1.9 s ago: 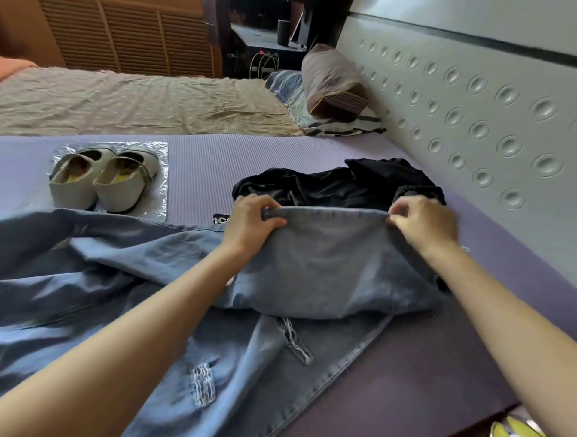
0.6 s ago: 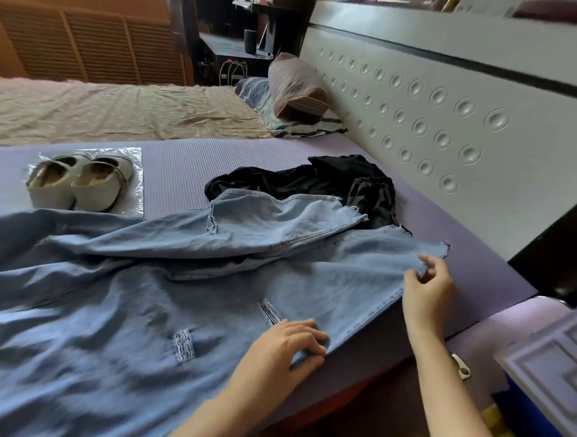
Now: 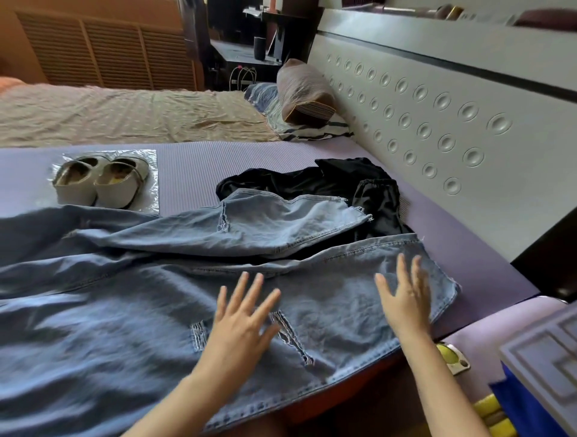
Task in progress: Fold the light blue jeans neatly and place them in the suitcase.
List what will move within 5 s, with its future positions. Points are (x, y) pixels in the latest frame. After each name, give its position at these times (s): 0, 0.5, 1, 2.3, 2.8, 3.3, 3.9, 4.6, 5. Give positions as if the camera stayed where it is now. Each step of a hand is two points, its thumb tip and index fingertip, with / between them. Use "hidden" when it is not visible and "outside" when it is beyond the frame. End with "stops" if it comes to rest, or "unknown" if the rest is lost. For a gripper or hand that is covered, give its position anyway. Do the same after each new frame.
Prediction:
light blue ripped jeans: (135, 279) (139, 275) (145, 274) (168, 268) (174, 273) (176, 269) (174, 266) (172, 273) (185, 280)
left hand: (281, 322)/(278, 294) (283, 311)/(271, 268) (248, 252)/(241, 229) (265, 220)/(262, 207) (163, 217)/(159, 203) (146, 178)/(143, 176) (186, 242)/(182, 241) (166, 252)/(177, 258) (193, 250)/(189, 234)
right hand: (379, 274)/(402, 254) (361, 271)/(379, 251) (330, 224)/(339, 214) (358, 200)/(360, 192) (269, 200)/(270, 191) (255, 164)/(258, 165) (236, 235)/(240, 228) (263, 242)/(266, 246) (287, 229)/(296, 217)

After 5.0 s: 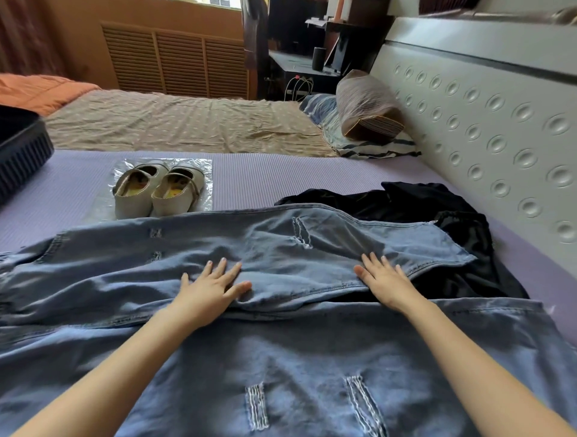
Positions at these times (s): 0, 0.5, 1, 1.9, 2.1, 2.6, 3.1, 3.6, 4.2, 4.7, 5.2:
light blue ripped jeans: (234, 315) (227, 310) (207, 309) (199, 303) (183, 308) (155, 402) outside outside outside outside (214, 427)
left hand: (248, 284)/(243, 261) (215, 261)/(214, 243) (41, 253)/(21, 234) (24, 240)/(16, 231) outside outside outside outside outside outside outside
right hand: (354, 268)/(363, 252) (336, 256)/(343, 238) (204, 247)/(207, 223) (186, 222)/(190, 220) (188, 220)/(180, 219) outside/(185, 425) outside outside outside outside (330, 436)/(311, 409)

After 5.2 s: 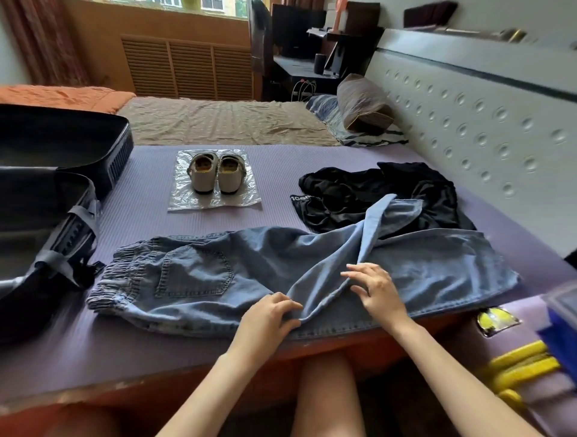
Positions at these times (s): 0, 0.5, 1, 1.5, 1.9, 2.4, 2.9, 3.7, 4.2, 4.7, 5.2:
left hand: (304, 317)/(304, 302) (306, 324)/(313, 313) (310, 349)/(313, 341) (329, 316)/(335, 303) (342, 325)/(342, 296) (343, 315)/(340, 291) (356, 286)/(346, 264) (355, 291)/(348, 267) (366, 279)/(352, 266) (372, 277)/(358, 263) (371, 279)/(359, 264)
right hand: (353, 291)/(342, 276) (388, 280)/(389, 282) (380, 324)/(379, 324) (399, 279)/(400, 275) (387, 244)/(398, 246) (451, 290)/(467, 283) (450, 242)/(461, 243) (501, 235)/(506, 234) (501, 254)/(508, 257) (501, 253)/(507, 254) (490, 234)/(494, 232)

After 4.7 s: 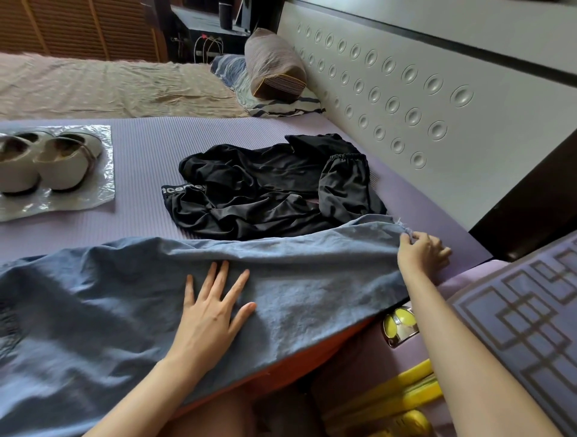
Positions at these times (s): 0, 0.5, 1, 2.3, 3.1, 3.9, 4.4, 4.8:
light blue ripped jeans: (144, 324) (148, 317) (157, 320) (158, 326) (149, 319) (149, 318) (161, 310) (164, 309)
left hand: (250, 297)/(240, 275) (248, 300)/(240, 276) (202, 235)/(202, 235) (213, 245)/(215, 224) (226, 283)/(219, 248) (241, 304)/(227, 262) (284, 295)/(273, 273) (286, 300)/(277, 261)
right hand: (407, 237)/(414, 237) (396, 215)/(401, 212) (342, 210)/(343, 213) (340, 217)/(343, 218) (323, 230)/(345, 204) (347, 247)/(366, 233) (406, 248)/(427, 255) (410, 252)/(419, 254)

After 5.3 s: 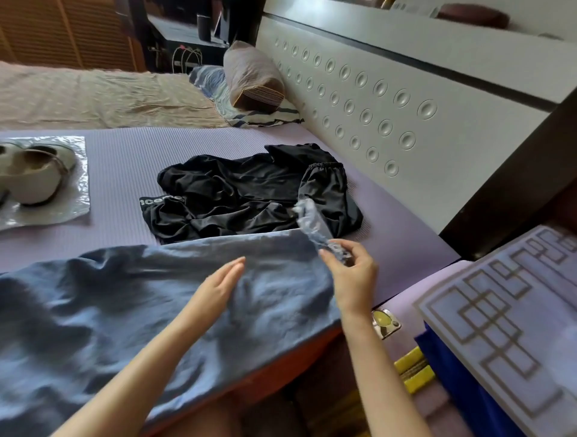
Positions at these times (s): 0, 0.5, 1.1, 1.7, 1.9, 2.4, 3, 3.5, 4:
light blue ripped jeans: (135, 320) (88, 339) (70, 350) (82, 346) (90, 340) (90, 339) (86, 343) (60, 356) (46, 367)
left hand: (239, 262)/(247, 256) (191, 279)/(195, 267) (189, 311)/(202, 283) (224, 261)/(215, 247) (237, 255)/(227, 249) (240, 277)/(236, 248) (236, 322)/(224, 276) (1, 359)/(2, 328) outside
right hand: (320, 250)/(329, 242) (196, 322)/(200, 308) (192, 356)/(205, 306) (286, 310)/(296, 289) (303, 299)/(313, 287) (287, 294)/(301, 264) (259, 265)/(274, 239) (107, 322)/(123, 287) outside

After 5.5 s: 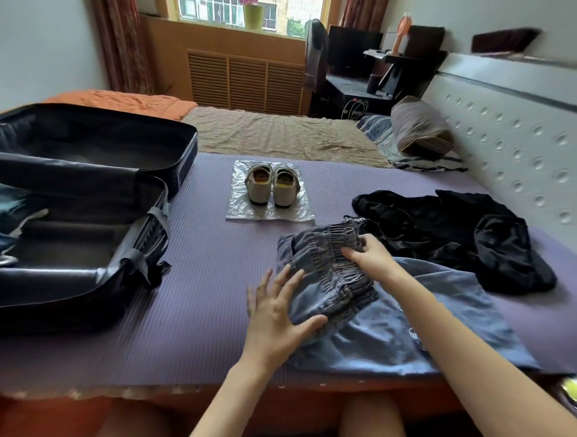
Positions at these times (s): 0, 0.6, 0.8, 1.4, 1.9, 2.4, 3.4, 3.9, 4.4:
light blue ripped jeans: (374, 311) (398, 315) (396, 315) (394, 314) (393, 312) (394, 312) (389, 315) (395, 312) (344, 303)
left hand: (329, 316)/(306, 267) (350, 324)/(344, 291) (339, 335)/(333, 329) (336, 338)/(334, 320) (345, 333)/(343, 310) (380, 336)/(368, 303) (440, 336)/(422, 307) (365, 273)/(365, 256) (291, 279)/(304, 290)
right hand: (336, 250)/(342, 248) (367, 268)/(394, 259) (352, 254)/(359, 248) (321, 249)/(325, 241) (380, 292)/(388, 269) (394, 296)/(399, 277) (507, 345)/(520, 353) (478, 272)/(487, 271) (287, 325)/(291, 319)

